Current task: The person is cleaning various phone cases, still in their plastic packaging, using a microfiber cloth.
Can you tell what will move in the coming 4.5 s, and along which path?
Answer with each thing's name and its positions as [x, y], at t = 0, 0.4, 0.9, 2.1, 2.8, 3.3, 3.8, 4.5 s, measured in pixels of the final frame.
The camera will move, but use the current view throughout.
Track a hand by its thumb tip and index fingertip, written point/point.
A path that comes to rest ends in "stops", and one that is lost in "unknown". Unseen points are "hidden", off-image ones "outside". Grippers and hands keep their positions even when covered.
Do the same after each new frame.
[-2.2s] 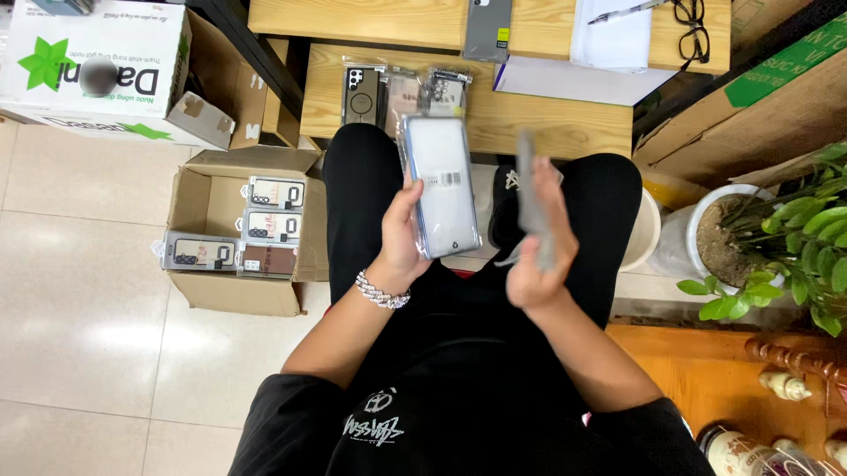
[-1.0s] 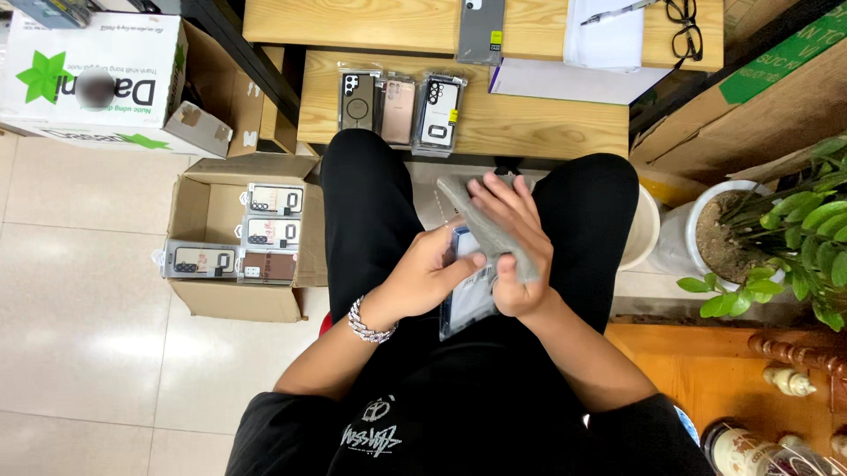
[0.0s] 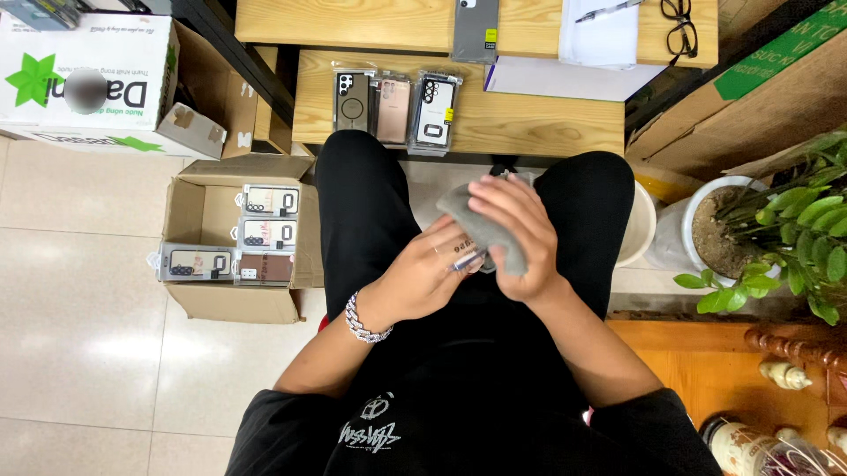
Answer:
packaged clear phone case with blue rim: [464, 259] [435, 209] [452, 235] [456, 274] [446, 284] [446, 271] [445, 290] [443, 303]
gray microfiber cloth: [479, 222] [531, 207] [490, 216] [503, 209] [476, 210] [503, 212] [478, 215] [458, 227]
left hand: [483, 254]/[488, 257] [436, 219]/[444, 176] [457, 236]/[461, 174] [464, 255]/[472, 198] [454, 267]/[460, 200] [451, 249]/[458, 179] [457, 270]/[477, 212] [461, 260]/[470, 206]
right hand: [494, 254]/[469, 201] [567, 175]/[544, 171] [496, 259]/[490, 209] [501, 211]/[488, 195] [478, 239]/[469, 202] [511, 259]/[498, 205] [482, 236]/[471, 197] [436, 267]/[423, 226]

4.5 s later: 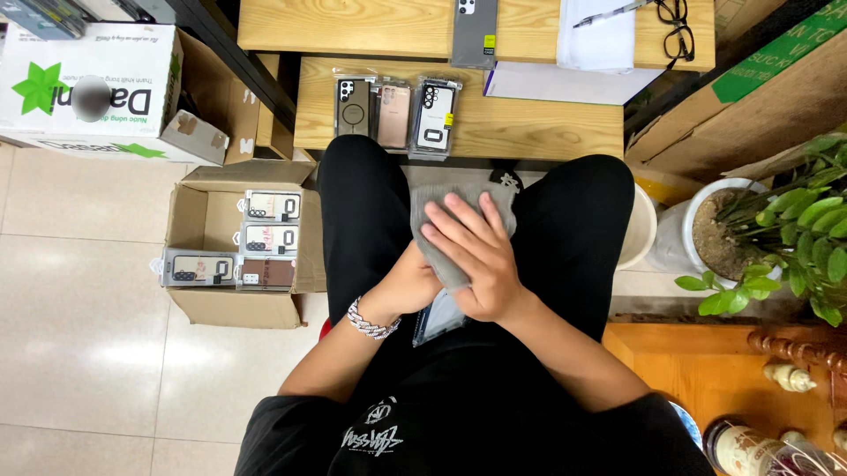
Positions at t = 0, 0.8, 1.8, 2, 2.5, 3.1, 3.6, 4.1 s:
packaged clear phone case with blue rim: [442, 304] [448, 264] [433, 235] [414, 210] [437, 231] [405, 195] [422, 190] [423, 201]
gray microfiber cloth: [457, 227] [499, 204] [497, 211] [491, 246] [479, 228] [502, 220] [504, 216] [507, 198]
left hand: [460, 261]/[468, 208] [448, 236]/[447, 175] [405, 181]/[423, 184] [372, 163]/[391, 163] [408, 177]/[424, 179] [354, 164]/[379, 159] [448, 204]/[442, 183] [454, 214]/[448, 192]
right hand: [435, 268]/[422, 227] [510, 196]/[490, 193] [521, 198]/[502, 197] [499, 254]/[477, 227] [479, 243]/[470, 210] [523, 205]/[503, 190] [490, 221]/[500, 184] [495, 215]/[504, 176]

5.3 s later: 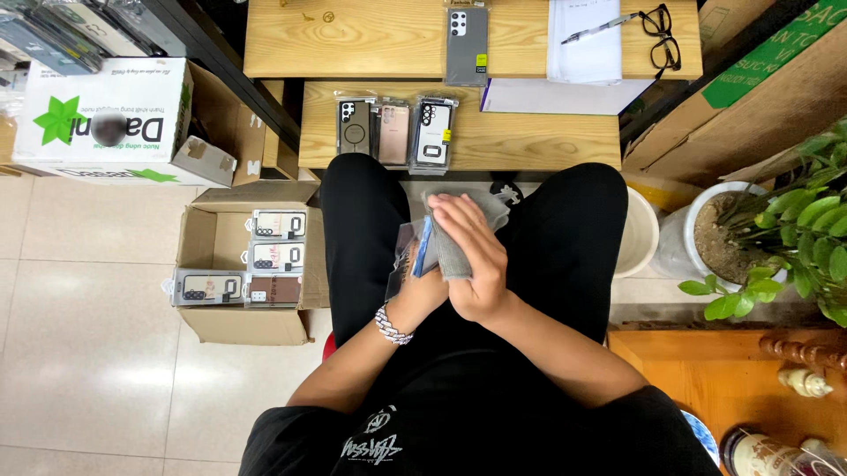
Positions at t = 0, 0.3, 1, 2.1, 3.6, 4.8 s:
packaged clear phone case with blue rim: [423, 247] [439, 218] [436, 204] [427, 196] [433, 199] [402, 178]
gray microfiber cloth: [463, 231] [510, 207] [457, 251] [437, 260] [443, 262] [482, 235]
left hand: [479, 234]/[465, 227] [449, 248]/[443, 234] [409, 202]/[449, 183] [410, 197]/[426, 172] [410, 203]/[428, 172] [386, 186]/[380, 157]
right hand: [453, 241]/[431, 212] [543, 192]/[525, 158] [439, 271]/[424, 239] [429, 291]/[426, 244] [422, 287]/[411, 254] [508, 198]/[494, 202]

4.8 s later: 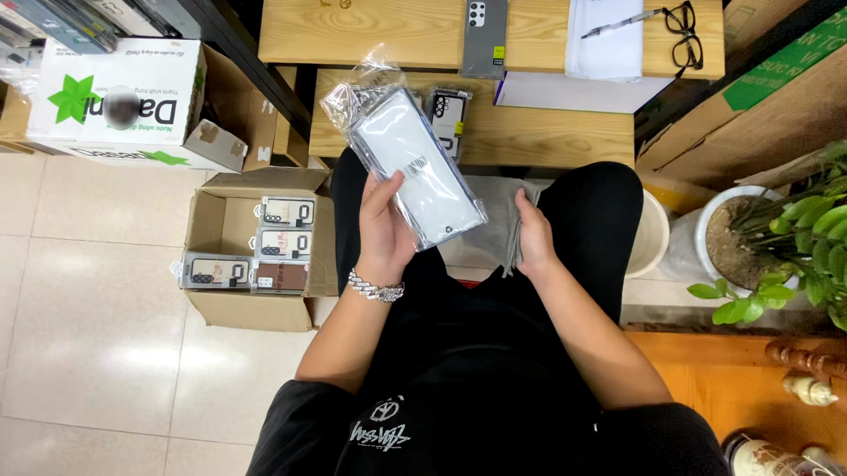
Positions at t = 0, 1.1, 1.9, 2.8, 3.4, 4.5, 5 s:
packaged clear phone case with blue rim: [417, 165] [454, 216] [457, 210] [457, 193] [459, 302] [426, 204] [453, 225]
gray microfiber cloth: [492, 227] [517, 196] [505, 207] [459, 244] [462, 227] [488, 266] [481, 228]
left hand: [401, 172]/[395, 143] [477, 221]/[458, 206] [482, 234]/[465, 207] [446, 236]/[464, 222] [459, 257]/[477, 221] [411, 178]/[402, 152] [426, 203]/[457, 189]
right hand: [521, 191]/[506, 195] [521, 196]/[505, 188] [503, 218]/[499, 175] [442, 273]/[428, 239] [441, 262]/[436, 218] [500, 242]/[488, 225] [473, 254]/[459, 212]

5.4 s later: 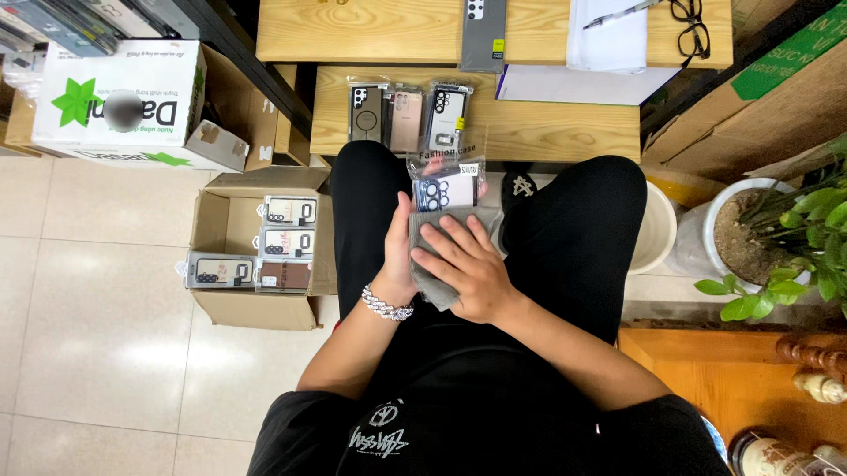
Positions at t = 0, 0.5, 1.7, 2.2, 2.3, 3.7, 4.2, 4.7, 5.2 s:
packaged clear phone case with blue rim: [447, 205] [454, 251] [438, 195] [442, 160] [441, 133] outside outside outside outside
gray microfiber cloth: [453, 251] [522, 185] [530, 191] [545, 171] [548, 158] [543, 108] [562, 41] [565, 31] [569, 32]
left hand: [401, 195]/[448, 190] [457, 224]/[453, 176] [440, 168]/[429, 175] [427, 138]/[426, 151] [422, 113]/[426, 124] [489, 24]/outside [474, 75]/[483, 21] [472, 39]/[469, 4] [481, 76]/[476, 36]
right hand: [428, 280]/[409, 251] [534, 160]/[518, 158] [559, 161]/[540, 165] [588, 148]/[554, 144] [595, 135]/[559, 126] [579, 72]/[564, 77] [602, 12]/[581, 23] outside/[586, 7] outside/[586, 9]

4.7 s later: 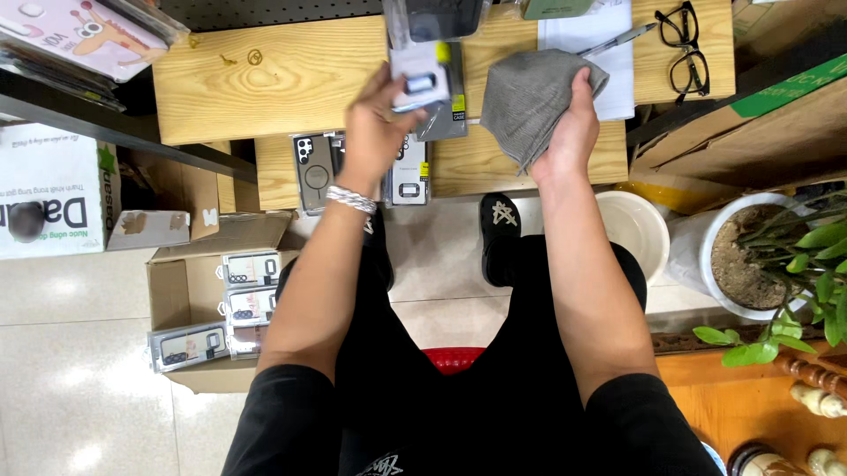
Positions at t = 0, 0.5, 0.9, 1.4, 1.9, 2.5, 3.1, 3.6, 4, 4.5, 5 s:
packaged clear phone case with blue rim: [421, 63] [438, 92] [412, 86] stops
gray microfiber cloth: [536, 103] [541, 107] [472, 129] [466, 134] [516, 104] [518, 102] [553, 86] [623, 64] [550, 86] [442, 124] [399, 189]
packaged clear phone case with black rim: [412, 169] [412, 169] [412, 169] [412, 169] [412, 169] [405, 157] [471, 148] [453, 145] [451, 140] [437, 141] [368, 106]
left hand: [423, 113]/[413, 74] [441, 142]/[429, 99] [441, 117]/[439, 114] [414, 106]/[410, 114] [428, 169]/[411, 196] [434, 193]/[395, 166] [454, 217]/[453, 135] [447, 176]/[447, 147] [451, 191]/[431, 110] [425, 187]/[427, 115] [349, 139]/[328, 91]
right hand: [585, 71]/[560, 69] [585, 71]/[561, 75] [478, 112]/[487, 93] [515, 97]/[488, 90] [551, 74]/[531, 72] [550, 70]/[539, 72] [594, 63]/[565, 67] [670, 59]/[656, 74] [544, 92]/[543, 82] [416, 180]/[401, 133] [391, 244]/[371, 209]

